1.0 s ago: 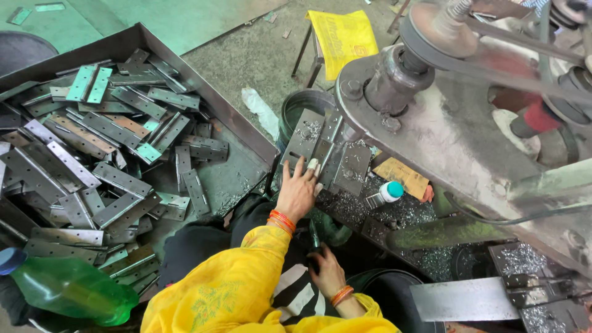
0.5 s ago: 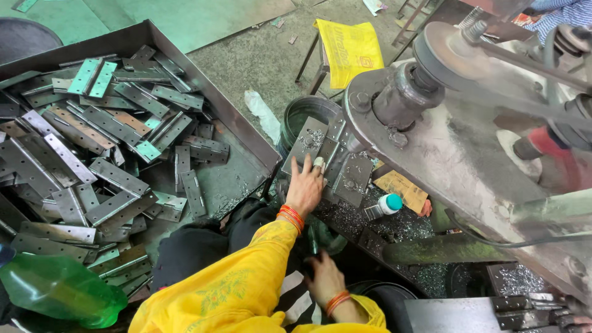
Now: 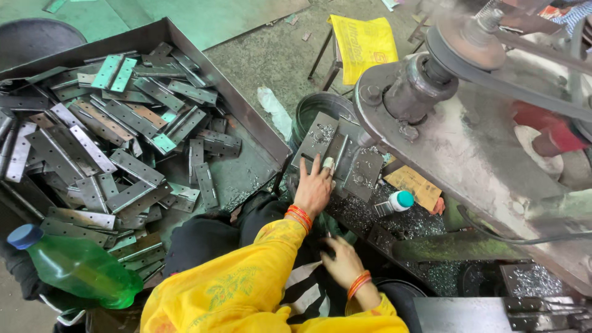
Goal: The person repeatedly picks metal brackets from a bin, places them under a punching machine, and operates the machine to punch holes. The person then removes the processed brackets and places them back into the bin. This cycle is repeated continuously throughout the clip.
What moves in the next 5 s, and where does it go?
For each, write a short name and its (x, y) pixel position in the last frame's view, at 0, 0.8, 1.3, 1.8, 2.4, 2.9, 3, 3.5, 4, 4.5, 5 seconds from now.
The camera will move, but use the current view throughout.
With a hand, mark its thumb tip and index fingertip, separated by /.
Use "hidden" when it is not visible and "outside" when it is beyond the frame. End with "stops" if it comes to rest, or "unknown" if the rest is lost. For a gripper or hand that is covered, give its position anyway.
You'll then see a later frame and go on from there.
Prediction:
steel hinge bracket: (339, 157) (342, 149) (342, 150) (341, 153) (334, 167) (333, 179) (332, 183) (351, 193) (334, 176) (337, 177) (338, 171)
dark machine lever handle: (328, 245) (330, 243) (317, 258) (331, 239) (332, 233) (334, 238) (336, 242) (343, 254) (343, 254) (333, 240) (330, 245)
left hand: (333, 181)/(331, 164) (336, 175)/(333, 160) (338, 168)/(334, 153) (334, 181)/(329, 165) (323, 198)/(325, 177) (323, 198)/(325, 188) (325, 197)/(327, 185) (339, 188)/(334, 177) (323, 186)/(321, 165) (333, 201)/(334, 174) (331, 189)/(329, 176)
right hand: (322, 255)/(322, 242) (326, 252)/(324, 244) (314, 273)/(311, 266) (324, 248)/(325, 241) (322, 251)/(327, 236) (322, 248)/(327, 237) (325, 245)/(328, 236) (365, 205)/(371, 195) (330, 206)/(332, 187) (323, 259)/(328, 240) (322, 266)/(322, 251)

